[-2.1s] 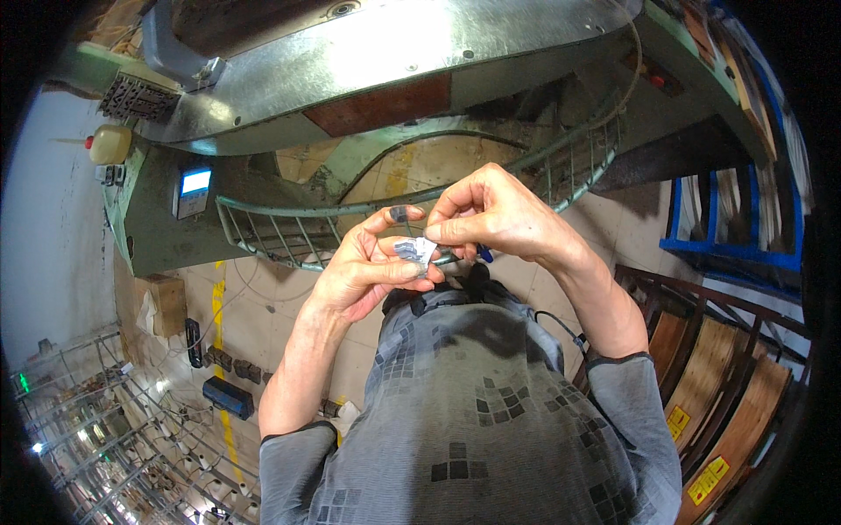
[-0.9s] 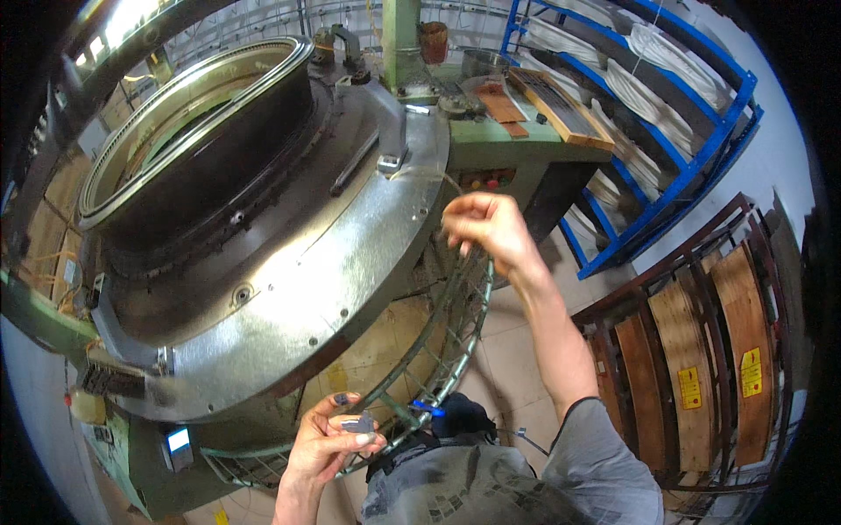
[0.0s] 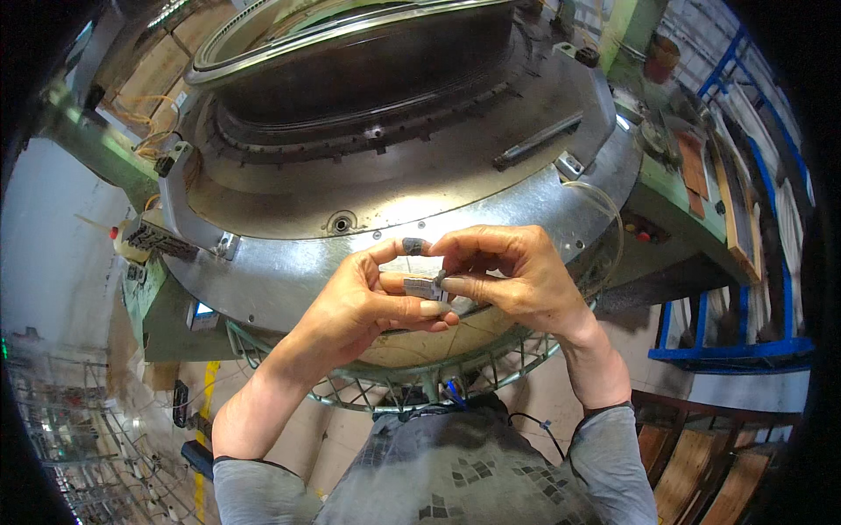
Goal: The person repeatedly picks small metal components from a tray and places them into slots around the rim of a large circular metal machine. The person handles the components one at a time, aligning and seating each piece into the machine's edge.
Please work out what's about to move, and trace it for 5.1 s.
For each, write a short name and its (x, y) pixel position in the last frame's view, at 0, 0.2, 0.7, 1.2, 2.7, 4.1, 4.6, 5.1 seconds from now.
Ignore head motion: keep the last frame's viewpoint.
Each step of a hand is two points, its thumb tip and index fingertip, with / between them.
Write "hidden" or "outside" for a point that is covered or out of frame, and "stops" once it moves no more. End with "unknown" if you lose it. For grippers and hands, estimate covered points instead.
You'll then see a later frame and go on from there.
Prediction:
stack of thin metal sinker plates: (422, 287) (396, 260) (367, 230) (386, 231) (331, 167) (327, 22) hidden hidden
left hand: (434, 303)/(435, 251) (411, 278)/(413, 229) (378, 241)/(386, 194) (392, 245)/(399, 189) (346, 179)/(326, 162) (314, 17)/(308, 9) (312, 19)/(317, 12) (317, 24)/(329, 14)
right hand: (448, 287)/(440, 265) (420, 265)/(411, 247) (368, 260)/(351, 196) (378, 264)/(369, 193) (340, 184)/(337, 159) (343, 25)/(344, 21) stops

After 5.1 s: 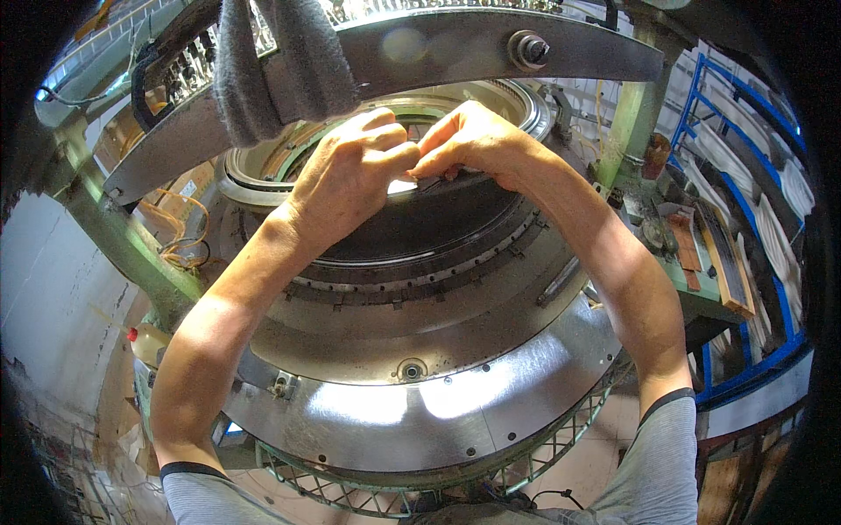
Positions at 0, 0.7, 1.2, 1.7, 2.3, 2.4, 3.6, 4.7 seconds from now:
stack of thin metal sinker plates: hidden hidden hidden (422, 174) (442, 172) (441, 173) (447, 167) (457, 162)
left hand: (386, 167)/(405, 163) (397, 172)/(411, 169) (403, 171)/(416, 166) (410, 171)/(418, 166) (431, 175)/(441, 163) (431, 175)/(441, 163) (440, 173)/(445, 162) (447, 164)/(454, 158)
right hand: (413, 174)/(414, 167) (426, 172)/(419, 164) (429, 170)/(424, 164) (431, 169)/(423, 161) (447, 163)/(436, 158) (448, 163)/(437, 158) (459, 160)/(446, 153) (467, 156)/(454, 149)

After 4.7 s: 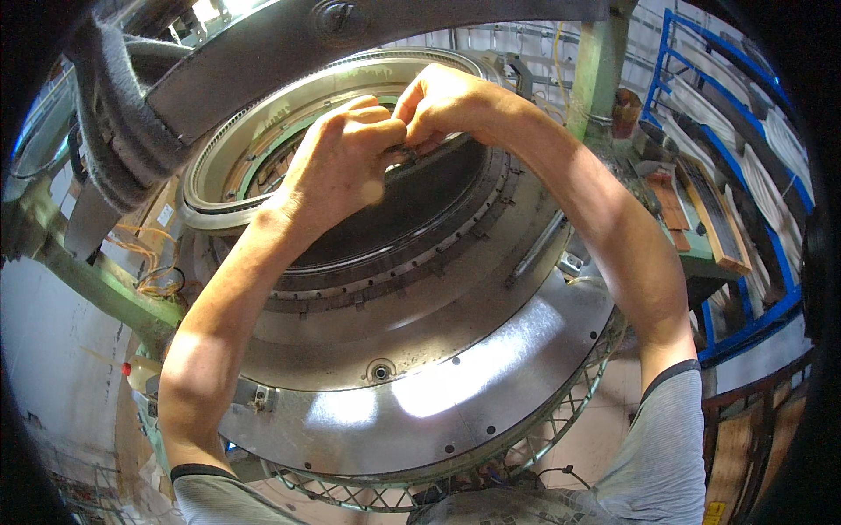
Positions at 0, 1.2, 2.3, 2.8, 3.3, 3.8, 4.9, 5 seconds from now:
left hand: (384, 156)/(388, 149) (400, 145)/(410, 133) (397, 141)/(408, 131) (403, 136)/(398, 132) (399, 141)/(400, 134) (399, 143)/(404, 133) (407, 151)/(391, 137) (406, 150)/(393, 134)
right hand: (405, 144)/(392, 138) (412, 139)/(403, 136) (408, 139)/(405, 132) (409, 139)/(403, 132) (398, 141)/(395, 134) (406, 143)/(403, 135) (410, 127)/(409, 123) (413, 121)/(409, 116)

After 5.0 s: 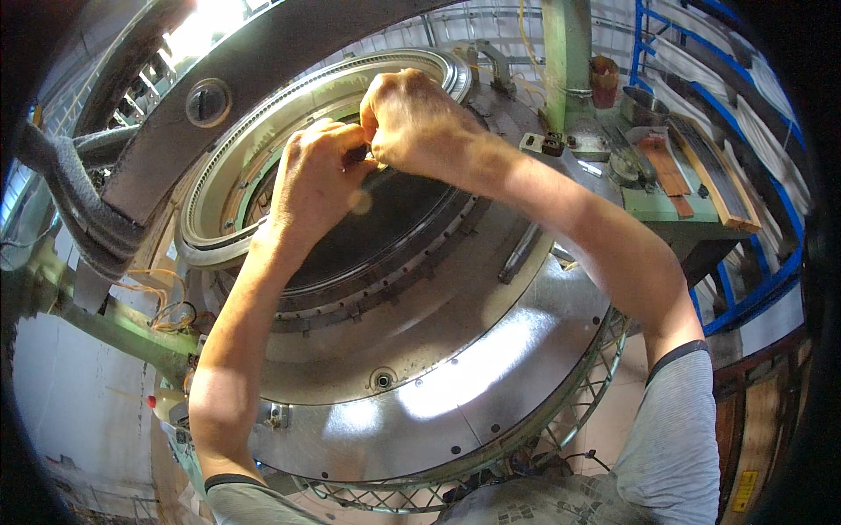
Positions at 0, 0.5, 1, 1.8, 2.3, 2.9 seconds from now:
stack of thin metal sinker plates: (357, 155) (365, 115) (346, 118) (337, 156) (342, 160) (358, 155)
left hand: (374, 161)/(358, 149) (375, 125)/(363, 113) (344, 133)/(344, 122) (367, 160)/(346, 145) (371, 161)/(351, 153) (362, 158)/(356, 152)
right hand: (376, 132)/(372, 127) (379, 98)/(372, 91) (356, 110)/(349, 98) (372, 154)/(366, 146) (368, 160)/(365, 153) (372, 160)/(373, 151)

